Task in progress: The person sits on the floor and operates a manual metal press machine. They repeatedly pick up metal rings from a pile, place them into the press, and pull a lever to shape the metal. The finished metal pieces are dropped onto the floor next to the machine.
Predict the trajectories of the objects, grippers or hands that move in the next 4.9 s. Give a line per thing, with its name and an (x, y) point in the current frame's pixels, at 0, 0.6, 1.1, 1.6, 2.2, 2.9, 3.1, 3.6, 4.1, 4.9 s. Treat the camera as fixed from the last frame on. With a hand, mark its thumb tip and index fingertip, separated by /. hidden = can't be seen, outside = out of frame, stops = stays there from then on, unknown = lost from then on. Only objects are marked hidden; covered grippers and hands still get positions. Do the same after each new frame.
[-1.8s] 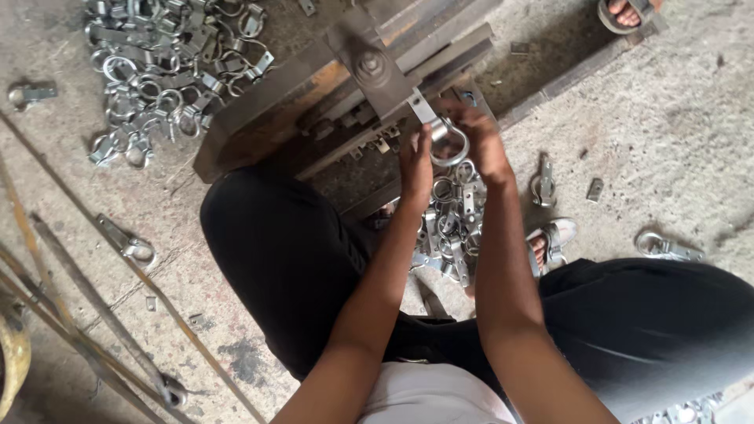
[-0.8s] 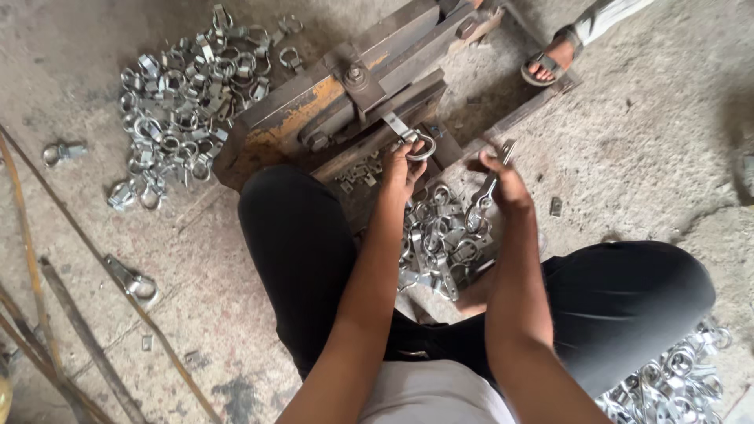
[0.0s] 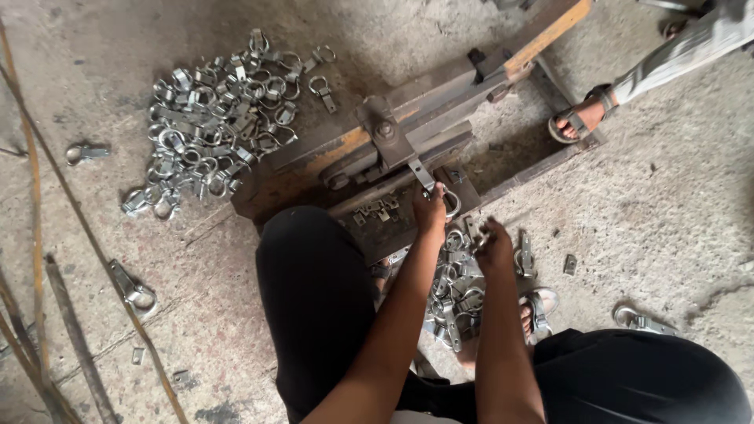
steel ring with flat tab: (434, 191) (443, 189) (438, 185) (428, 194) (435, 190) (426, 185) (427, 183) (442, 136) (327, 136) (125, 136)
steel ring with flat tab: (477, 236) (466, 208) (479, 206) (465, 205) (470, 210) (481, 200) (483, 201) (505, 216) (441, 189) (421, 203)
left hand: (441, 180)/(432, 179) (449, 189)/(448, 187) (442, 179)/(436, 175) (427, 182)/(416, 177) (426, 178)/(424, 175) (417, 176)/(417, 172) (418, 176)/(420, 172) (461, 175)/(451, 151) (430, 159)/(435, 157) (391, 99)/(367, 108)
right hand: (490, 219)/(489, 211) (472, 208)/(471, 193) (465, 209)/(465, 198) (450, 213)/(448, 205) (453, 208)/(450, 200) (462, 208)/(465, 197) (464, 209)/(468, 198) (490, 207)/(496, 208) (429, 201)/(445, 169) (415, 218)/(423, 184)

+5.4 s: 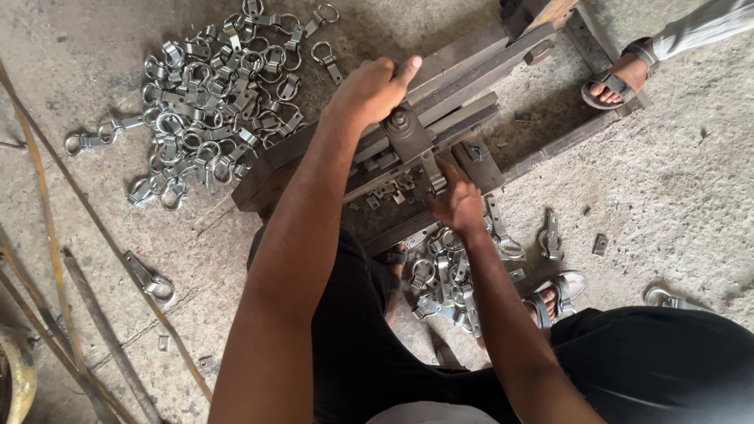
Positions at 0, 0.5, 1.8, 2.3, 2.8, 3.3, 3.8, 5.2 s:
steel ring with flat tab: (436, 179) (455, 169) (446, 165) (435, 164) (489, 190) (521, 234) stops
left hand: (417, 61)/(391, 96) (418, 52)/(390, 85) (426, 52)/(400, 65) (430, 53)/(397, 71) (478, 132)/(449, 139) (450, 248)/(442, 242) (486, 239)/(481, 232) (450, 209)/(438, 195)
right hand: (429, 196)/(439, 157) (445, 184)/(466, 157) (432, 172)/(453, 148) (424, 174)/(439, 146) (506, 168)/(507, 168) (505, 172)/(510, 161) (479, 208)/(488, 205) (441, 162)/(452, 141)

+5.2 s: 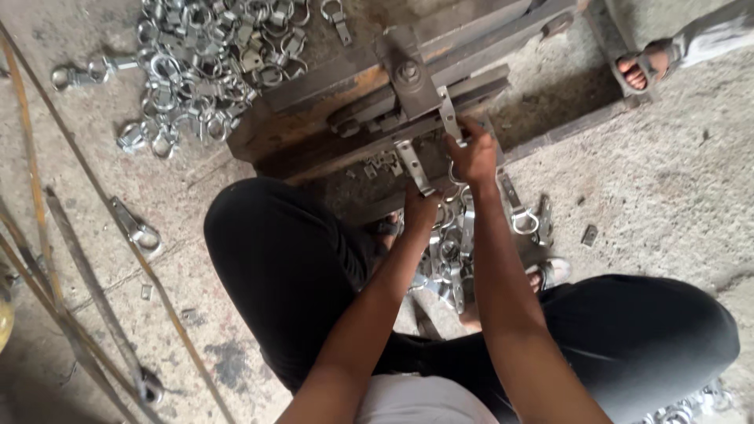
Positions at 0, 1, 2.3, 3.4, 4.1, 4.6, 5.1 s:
steel ring with flat tab: (456, 132) (439, 147) (478, 130) (440, 134) (471, 184) hidden hidden
steel ring with flat tab: (417, 174) (403, 172) (413, 175) (411, 176) (427, 173) (463, 156) (465, 134)
left hand: (448, 185)/(436, 170) (419, 177)/(419, 172) (440, 183)/(426, 181) (438, 187)/(427, 178) (449, 190)/(438, 182) (470, 181)/(465, 166) (451, 172)/(437, 149)
right hand: (443, 135)/(457, 115) (419, 153)/(442, 118) (461, 147)/(485, 125) (423, 145)/(441, 117) (469, 158)/(480, 155) (515, 122)/(513, 107) (458, 160)/(463, 139)

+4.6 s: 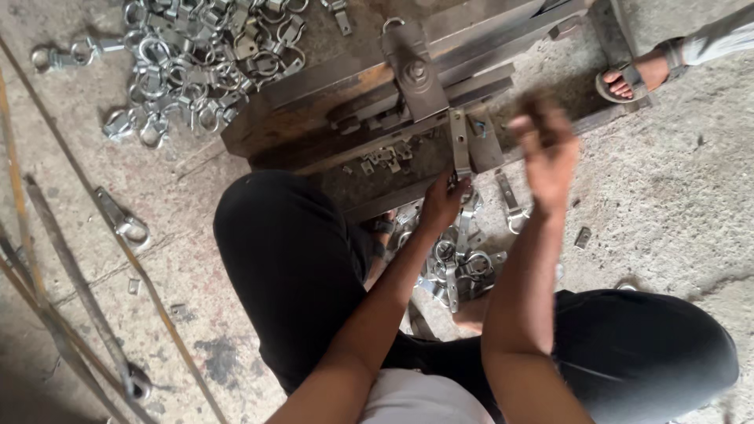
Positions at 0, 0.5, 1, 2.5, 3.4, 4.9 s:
steel ring with flat tab: (462, 155) (465, 133) (441, 152) (448, 136) (453, 122) (485, 155)
left hand: (469, 181)/(464, 165) (450, 171)/(436, 147) (447, 215)/(440, 202) (438, 236)/(425, 225) (433, 204)/(418, 199) (434, 204)/(417, 191)
right hand: (519, 125)/(517, 109) (457, 160)/(463, 138) (434, 167)/(441, 149) (438, 154)/(452, 128) (436, 139)/(458, 110) (477, 144)/(482, 145)

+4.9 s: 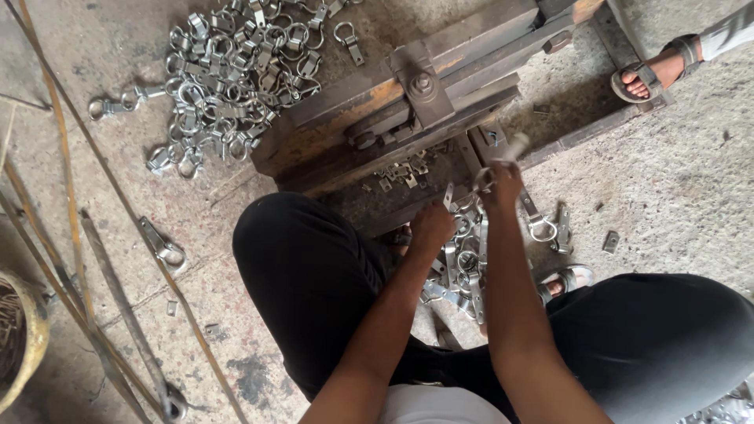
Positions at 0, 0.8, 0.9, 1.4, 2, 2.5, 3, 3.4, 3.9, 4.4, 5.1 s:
steel ring with flat tab: (448, 203) (467, 151) (468, 148) (468, 147) (449, 158) (464, 152) (479, 134) (449, 146) (445, 147) (451, 139) (631, 66)
steel ring with flat tab: hidden hidden hidden hidden hidden hidden hidden hidden hidden (427, 228) (455, 198)
left hand: (453, 216)/(435, 205) (469, 179)/(464, 164) (471, 179)/(464, 155) (470, 206)/(443, 173) (458, 221)/(451, 219) (441, 247)/(436, 238) (449, 251)/(445, 218) (446, 250)/(442, 219) (447, 246)/(441, 216) (441, 231)/(435, 218) (450, 212)/(448, 213)
right hand: (491, 154)/(496, 156) (453, 173)/(460, 158) (460, 169)/(471, 144) (451, 161)/(472, 123) (430, 166)/(452, 126) (451, 171)/(469, 136) (462, 150)/(484, 132) (437, 158)/(454, 136) (432, 162)/(449, 135) (440, 151)/(448, 126) (588, 130)/(638, 100)

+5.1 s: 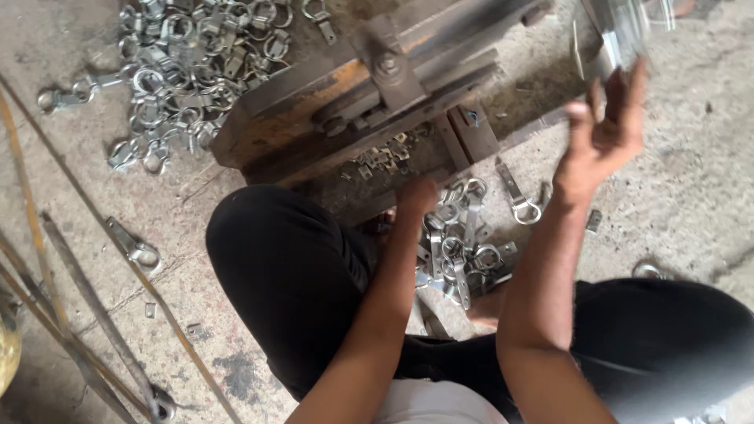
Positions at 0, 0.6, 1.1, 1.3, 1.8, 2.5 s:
steel ring with flat tab: (438, 183) (483, 169) (462, 144) (448, 130) (433, 136) (434, 137)
left hand: (434, 198)/(432, 198) (439, 168)/(432, 169) (455, 230)/(446, 203) (446, 229)/(446, 197) (452, 219)/(443, 198) (446, 203)/(443, 189)
right hand: (570, 112)/(622, 78) (468, 182)/(473, 176) (449, 179)/(464, 130) (430, 155)/(457, 107) (416, 158)/(439, 105) (422, 152)/(432, 112)

